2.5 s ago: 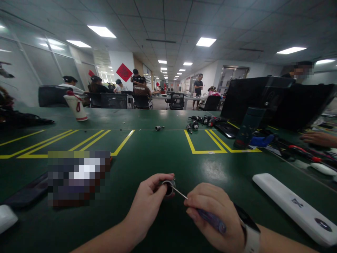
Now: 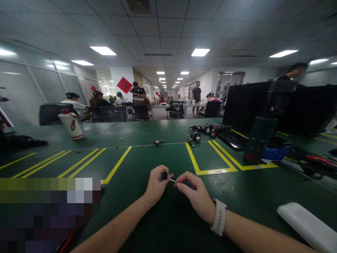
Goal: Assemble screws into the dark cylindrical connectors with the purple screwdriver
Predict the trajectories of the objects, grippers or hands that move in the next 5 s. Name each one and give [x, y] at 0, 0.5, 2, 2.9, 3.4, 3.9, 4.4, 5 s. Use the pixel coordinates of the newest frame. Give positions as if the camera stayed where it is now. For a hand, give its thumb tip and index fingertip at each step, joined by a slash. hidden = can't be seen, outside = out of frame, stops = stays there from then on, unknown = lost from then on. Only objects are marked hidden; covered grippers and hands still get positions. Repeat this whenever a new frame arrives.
purple screwdriver: [183, 183] [179, 179] [182, 181] [181, 178] [180, 176] [180, 176] [182, 177] [183, 175]
right hand: [177, 184]/[177, 185] [176, 178]/[175, 181] [181, 180]/[179, 184] [177, 176]/[178, 182] [178, 174]/[176, 178] stops

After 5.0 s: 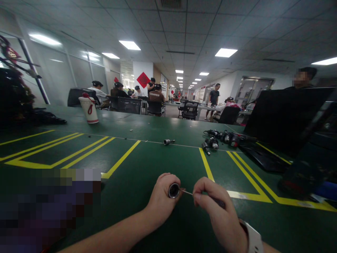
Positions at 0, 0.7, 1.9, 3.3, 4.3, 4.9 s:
purple screwdriver: [203, 197] [201, 199] [200, 197] [202, 203] [197, 192] [197, 193]
right hand: [197, 195]/[199, 206] [195, 197]/[197, 208] [195, 193]/[195, 201] [196, 199]/[197, 209] [198, 188]/[198, 195] [197, 189]/[198, 196]

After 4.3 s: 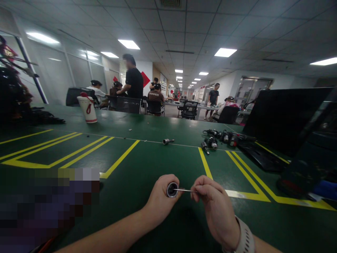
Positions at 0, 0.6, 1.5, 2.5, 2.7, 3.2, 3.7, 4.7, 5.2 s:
purple screwdriver: [196, 192] [196, 193] [196, 192] [197, 193] [200, 191] [202, 192] [201, 194] [196, 180] [236, 166]
dark cylindrical connector: [172, 190] [172, 190] [173, 190] [173, 191] [173, 190] [169, 186] [167, 183] [186, 184] [235, 171]
left hand: [181, 191]/[178, 194] [180, 191]/[177, 194] [182, 192]/[178, 195] [185, 193]/[179, 195] [184, 192]/[179, 194] [185, 186]/[177, 188] [182, 182]/[175, 186] [192, 214]/[188, 175] [178, 173]/[171, 160]
right hand: [196, 188]/[197, 195] [196, 189]/[197, 195] [197, 188]/[198, 196] [197, 189]/[198, 196] [198, 189]/[199, 196] [203, 190]/[203, 196] [201, 193]/[201, 200] [191, 187]/[191, 184] [237, 174]/[234, 168]

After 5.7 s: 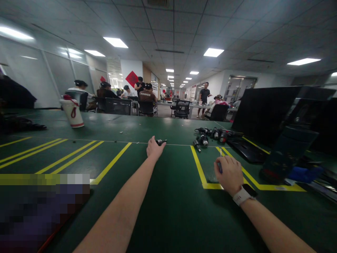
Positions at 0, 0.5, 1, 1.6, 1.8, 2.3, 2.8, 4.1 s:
purple screwdriver: [220, 162] [213, 166] [206, 174] [192, 181] [186, 193] [187, 194] [187, 199] [189, 197]
dark cylindrical connector: [161, 145] [163, 146] [159, 181] [159, 179] [162, 184] [165, 189] stops
right hand: [216, 163]/[216, 164] [211, 165]/[210, 167] [197, 172]/[199, 173] [196, 177]/[193, 178] [185, 192]/[182, 196] [186, 191]/[183, 198] [185, 195]/[183, 205] [187, 193]/[185, 203]

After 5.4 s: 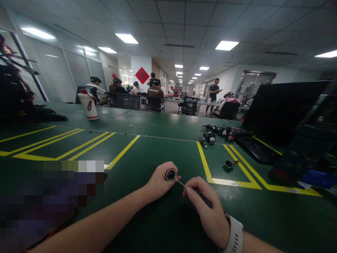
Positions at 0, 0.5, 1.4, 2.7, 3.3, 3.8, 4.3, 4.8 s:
purple screwdriver: [193, 191] [194, 192] [192, 187] [191, 183] [191, 184] [190, 191] stops
right hand: [187, 187]/[186, 198] [188, 188]/[187, 199] [187, 183]/[183, 191] [188, 180]/[185, 187] [190, 180]/[185, 188] [185, 186]/[183, 197] [184, 189]/[182, 198] [183, 191]/[180, 198]

